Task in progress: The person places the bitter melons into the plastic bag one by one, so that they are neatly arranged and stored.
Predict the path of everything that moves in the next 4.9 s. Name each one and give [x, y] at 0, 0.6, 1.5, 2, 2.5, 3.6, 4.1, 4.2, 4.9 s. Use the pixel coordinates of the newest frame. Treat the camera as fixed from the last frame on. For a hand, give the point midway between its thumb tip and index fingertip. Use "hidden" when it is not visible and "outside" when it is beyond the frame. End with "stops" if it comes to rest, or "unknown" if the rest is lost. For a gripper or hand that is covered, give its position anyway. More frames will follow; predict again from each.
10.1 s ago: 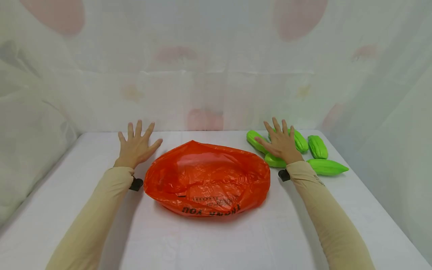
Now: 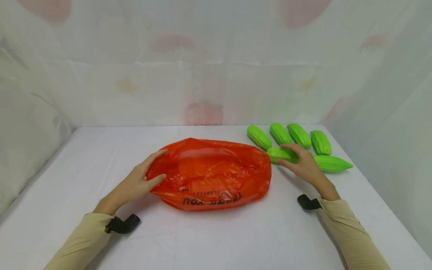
green bitter melon: [284, 155] [284, 155] [284, 157] [283, 159] [282, 158] [283, 154] [281, 154] [280, 154] [266, 155]
right hand: [275, 155] [276, 157] [276, 158] [273, 160] [274, 158] [276, 149] [273, 148] [272, 148] [259, 148]

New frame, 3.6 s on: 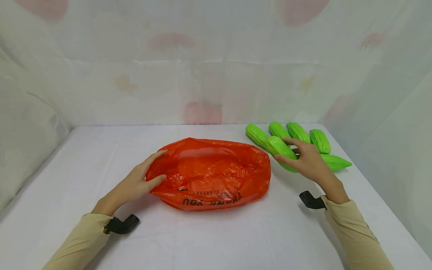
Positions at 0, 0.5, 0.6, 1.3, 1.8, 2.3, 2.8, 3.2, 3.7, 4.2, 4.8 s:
green bitter melon: [283, 154] [280, 153] [279, 153] [266, 154] [250, 152] [229, 153] [214, 156] [204, 159] [194, 163] [184, 168] [180, 171]
right hand: [275, 149] [272, 147] [272, 147] [259, 148] [242, 146] [220, 150] [205, 151] [194, 154] [184, 157] [177, 160] [174, 161]

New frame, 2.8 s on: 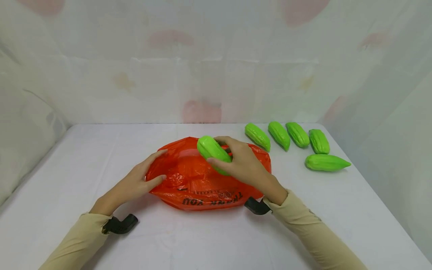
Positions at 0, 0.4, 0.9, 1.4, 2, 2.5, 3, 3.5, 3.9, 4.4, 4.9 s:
green bitter melon: [215, 155] [204, 159] [194, 162] [184, 167] [180, 170] [178, 174] stops
right hand: [205, 151] [195, 153] [185, 156] [177, 160] [175, 161] [174, 168] [174, 174] [176, 172] [180, 170] [190, 166] [203, 163]

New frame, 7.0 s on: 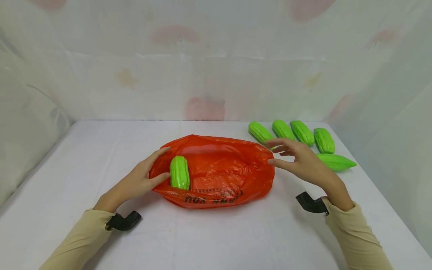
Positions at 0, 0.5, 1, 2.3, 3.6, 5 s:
right hand: [264, 154] [278, 151] [290, 152] [308, 155] [317, 161] [315, 163]

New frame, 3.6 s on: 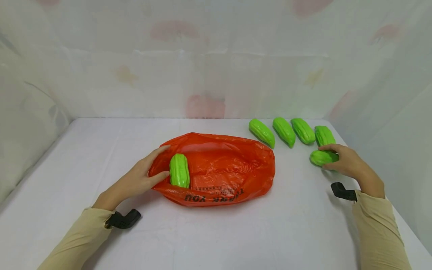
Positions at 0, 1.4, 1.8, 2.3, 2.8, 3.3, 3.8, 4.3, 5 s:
green bitter melon: [329, 160] [327, 164] [325, 163] [317, 160] [308, 157] [301, 155] [297, 154] [292, 155] [281, 155]
right hand: [318, 159] [316, 161] [313, 160] [305, 155] [297, 151] [292, 148] [286, 148] [280, 148] [271, 149]

